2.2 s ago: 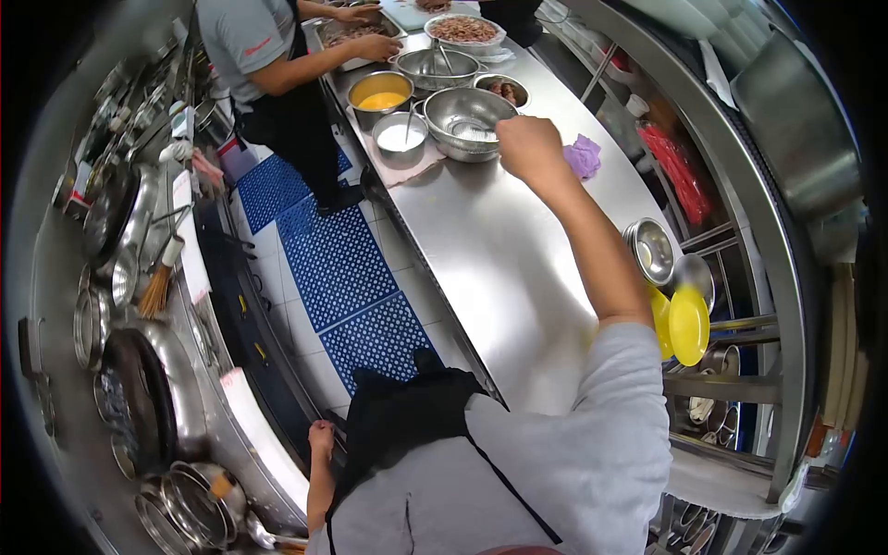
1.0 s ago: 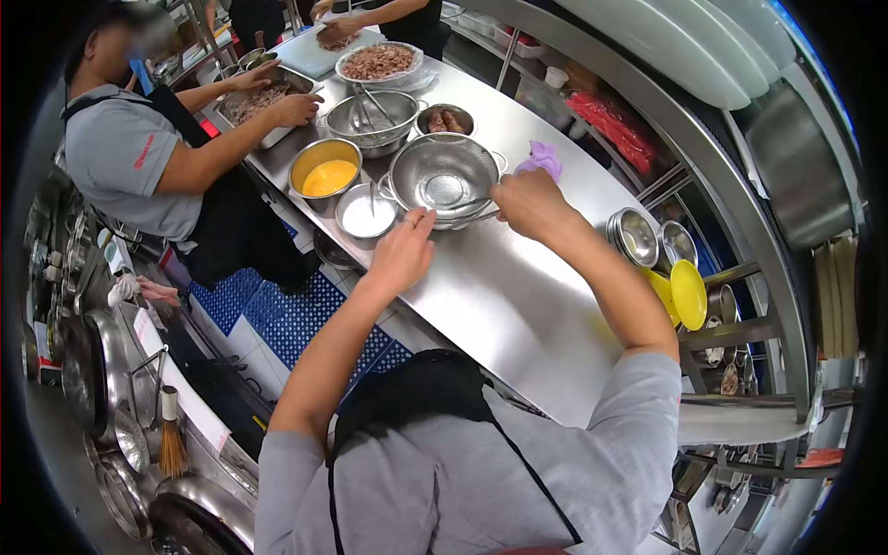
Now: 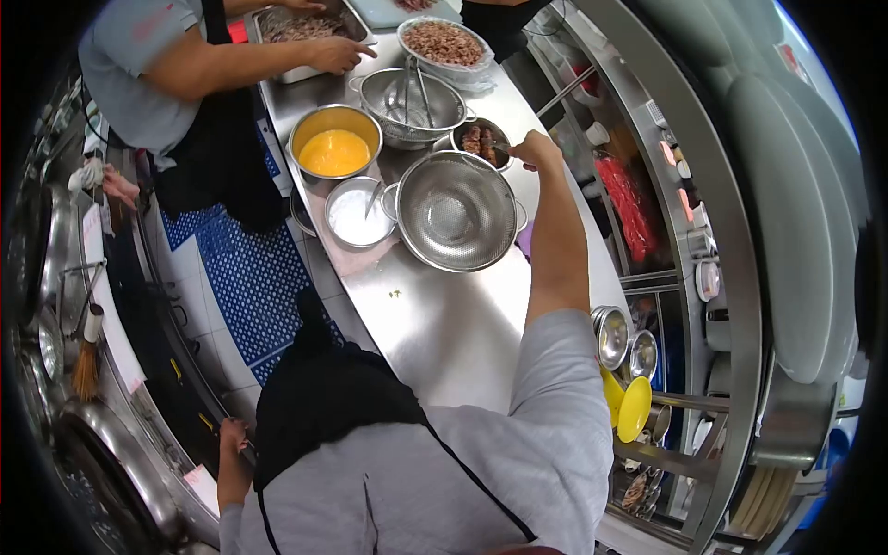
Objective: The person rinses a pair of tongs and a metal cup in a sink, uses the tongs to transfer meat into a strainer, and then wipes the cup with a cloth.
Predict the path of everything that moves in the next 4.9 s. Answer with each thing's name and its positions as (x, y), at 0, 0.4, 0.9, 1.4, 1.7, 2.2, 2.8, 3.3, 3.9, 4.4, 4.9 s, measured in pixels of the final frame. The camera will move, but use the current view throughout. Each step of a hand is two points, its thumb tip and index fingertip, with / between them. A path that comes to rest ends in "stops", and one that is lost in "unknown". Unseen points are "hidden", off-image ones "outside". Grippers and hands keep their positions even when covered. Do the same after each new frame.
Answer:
metal tongs: (505, 148) (528, 133) (546, 107) (518, 115) (519, 127) (501, 142) (478, 138) (497, 159) (524, 192) (512, 238) (511, 199)
dark cooked meat piece: (488, 144) (503, 137) (522, 110) (508, 132) (511, 143) (505, 149) hidden hidden hidden hidden hidden
broad dark cooked meat piece: hidden hidden hidden hidden hidden hidden (481, 138) (478, 135) (522, 151) (513, 184) (484, 138)
left hand: (242, 422)/(244, 425) (247, 362)/(246, 360) (250, 381)/(251, 380) (252, 395)/(255, 396) (249, 371)/(251, 369) (249, 387)/(251, 385) (250, 352)/(249, 348) (242, 386)/(247, 383) (249, 370)/(250, 369) (246, 385)/(248, 382) (247, 377)/(253, 378)
right hand: (509, 151)/(526, 159) (533, 148)/(549, 157) (554, 133)/(572, 138) (546, 151)/(562, 156) (550, 165)/(562, 170) (520, 160)/(530, 159) (490, 150)/(500, 149) (478, 149)/(491, 143) (551, 203)/(520, 212) (537, 242)/(515, 251) (487, 147)/(500, 144)

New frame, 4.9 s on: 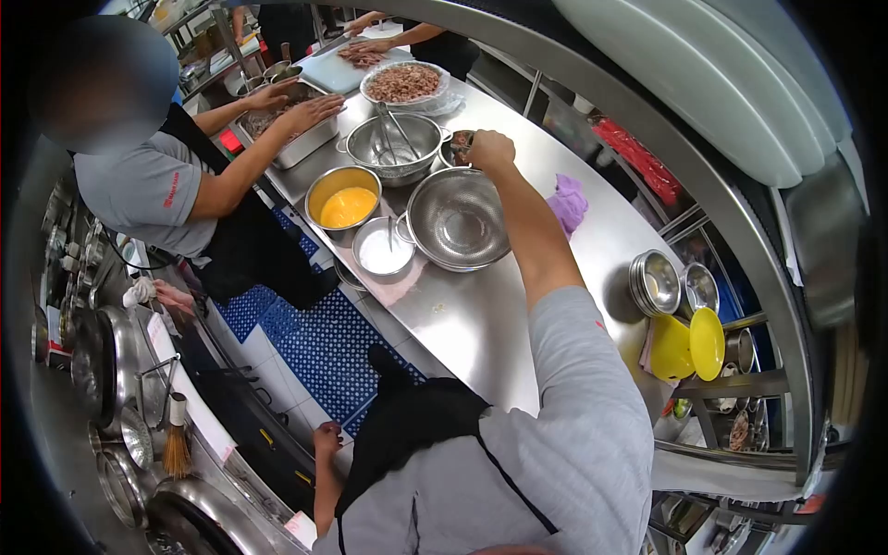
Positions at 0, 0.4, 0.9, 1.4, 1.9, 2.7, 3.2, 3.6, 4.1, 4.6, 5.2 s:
metal tongs: (513, 190) (505, 168) (496, 146) (512, 147) (493, 157) (463, 223) (455, 225) (455, 225) (455, 225) hidden hidden
broad dark cooked meat piece: (462, 147) (479, 157) (484, 144) (503, 125) (486, 154) hidden hidden hidden hidden hidden hidden
left hand: (333, 426)/(338, 425) (329, 445)/(334, 450) (329, 414)/(333, 415) (330, 437)/(336, 440) (344, 448)/(343, 446) (419, 476)/(415, 472) (453, 509)/(443, 508) (517, 512)/(506, 504) (530, 549)/(513, 543) outside/(514, 553) outside
right hand: (468, 153)/(479, 147) (492, 148)/(498, 145) (505, 153)/(518, 165) (529, 155)/(524, 171) (501, 155)/(511, 155) (477, 316)/(477, 306) (503, 495)/(484, 486) (532, 522)/(531, 508) (588, 478)/(590, 467) (549, 507)/(544, 502) (524, 548)/(521, 543)

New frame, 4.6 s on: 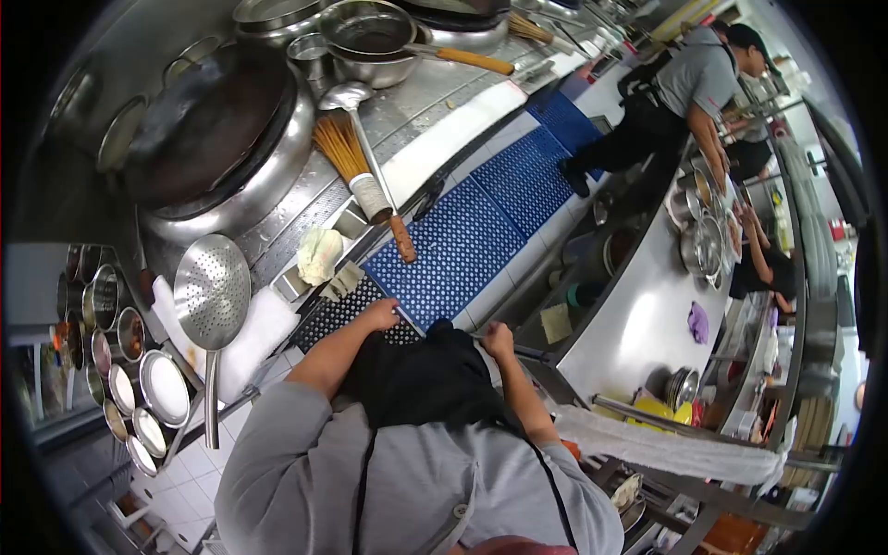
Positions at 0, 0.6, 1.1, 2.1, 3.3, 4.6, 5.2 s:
pale yellow cloth: (343, 282) (343, 283) (354, 288) (347, 303) (343, 283) stops
left hand: (397, 319)/(396, 305) (370, 296)/(364, 292) (374, 309)/(383, 300) (385, 343)/(390, 335) (342, 346)/(339, 344) (361, 328)/(359, 321) (358, 369)/(352, 367)
right hand: (484, 336)/(488, 332) (429, 308)/(431, 307) (384, 302)/(386, 302) (353, 336)/(357, 330) (474, 379)/(475, 381) (431, 293)/(426, 298) (521, 91)/(503, 94)

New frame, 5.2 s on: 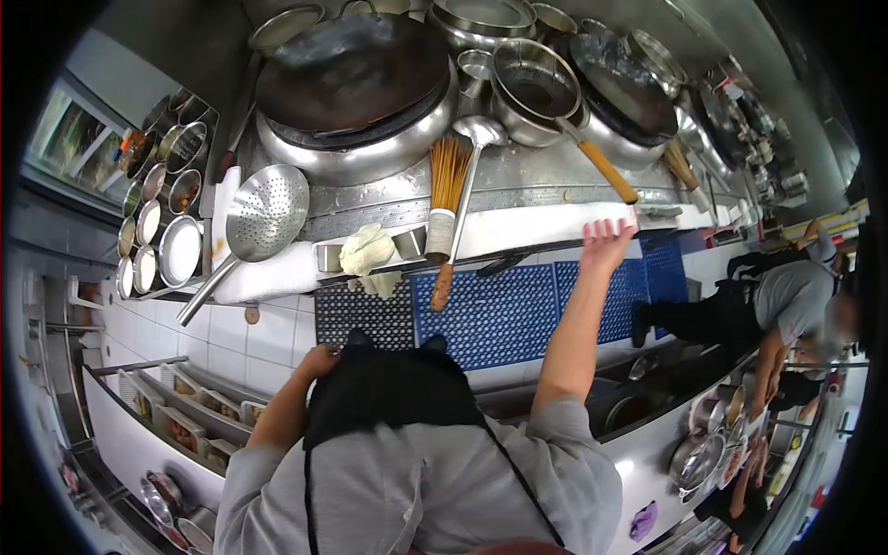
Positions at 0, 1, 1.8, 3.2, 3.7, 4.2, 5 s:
mesh strainer with wooden handle: (538, 83) outside (488, 2) (540, 83) stops
left hand: (339, 357)/(336, 352) (294, 352)/(292, 355) (295, 343)/(294, 341) (301, 336)/(300, 336) (308, 384)/(308, 380) (196, 327)/(185, 316) (208, 343)/(207, 328)
right hand: (630, 226)/(614, 218) (456, 13)/(459, 6) (475, 86)/(481, 69) (448, 355)/(446, 357) (419, 348)/(422, 348) (457, 392)/(462, 394) (329, 369)/(335, 368)

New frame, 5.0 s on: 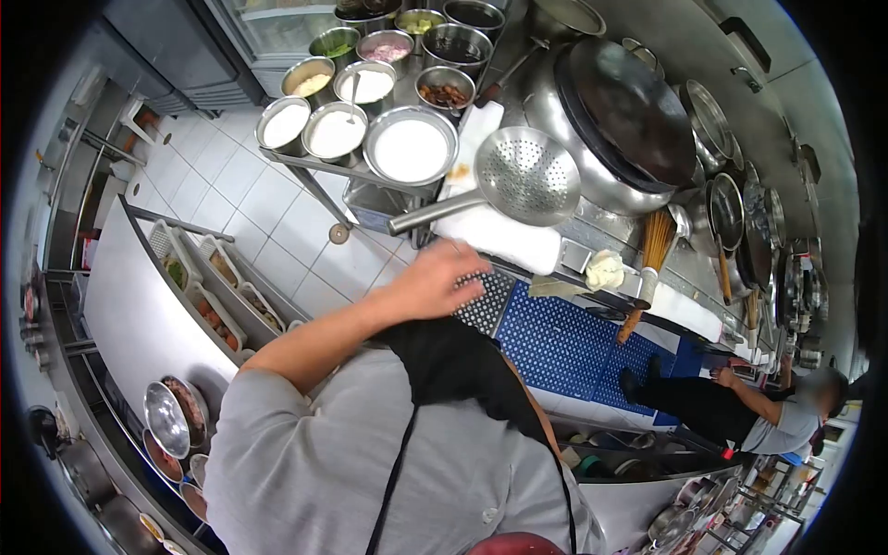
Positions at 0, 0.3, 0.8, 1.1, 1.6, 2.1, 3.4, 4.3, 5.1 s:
metal cup: (444, 90) (444, 90) (444, 90) (444, 90) (444, 90) (444, 90) (443, 90) (446, 82) (542, 164)
metal spoon: hidden hidden hidden hidden hidden hidden hidden (534, 115) (605, 217)
browned fried food bits: (444, 96) (444, 96) (444, 96) (444, 96) (444, 96) (444, 96) (442, 97) (444, 91) (537, 169)
left hand: (473, 287)/(479, 269) (429, 312)/(419, 317) (387, 282)/(382, 277) (418, 289)/(416, 286) (373, 306)/(369, 305) (369, 191)/(367, 188) (433, 107)/(414, 81) (425, 73)/(415, 77) (535, 147)/(535, 152)
right hand: (484, 346)/(481, 345) (496, 374)/(498, 377) (499, 379)/(501, 384) (502, 380)/(504, 385) (505, 267)/(507, 268) (454, 110)/(463, 107) (470, 93)/(468, 89) (558, 142)/(554, 137) (598, 245)/(597, 245)

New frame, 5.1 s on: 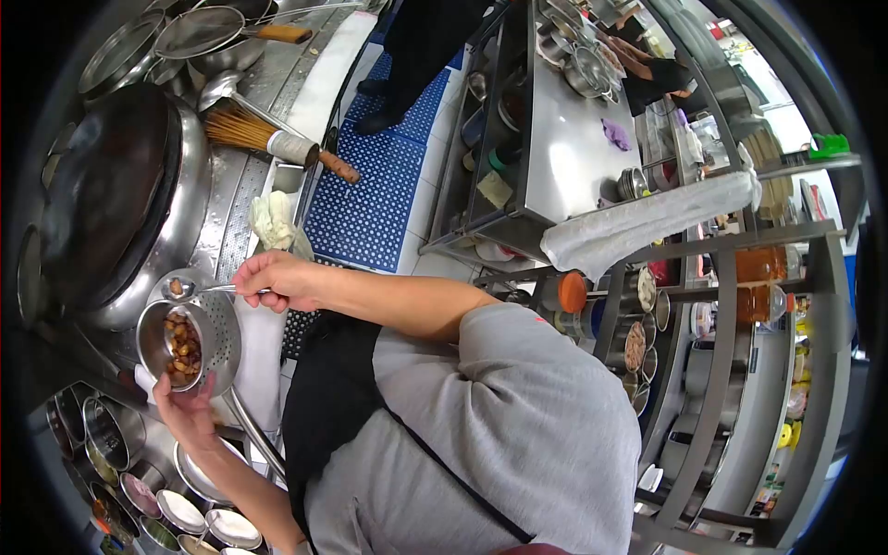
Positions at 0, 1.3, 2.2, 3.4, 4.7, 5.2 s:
metal cup: (175, 344) (150, 360) (146, 359) (148, 362) (144, 379) (147, 373)
metal spoon: (205, 289) (151, 350) (174, 351) (174, 362) (187, 360) (164, 392)
browned fried food bits: (182, 348) (158, 368) (199, 372) (190, 371) (202, 374) hidden
left hand: (165, 378)/(168, 361) (163, 380)/(123, 378) (169, 381)/(116, 372) (166, 390)/(118, 373) (150, 407)/(122, 396) (155, 408)/(126, 392)
right hand: (240, 291)/(241, 289) (177, 338)/(162, 339) (190, 346)/(178, 346) (188, 352)/(181, 349) (222, 351)/(212, 346) (190, 377)/(186, 376)

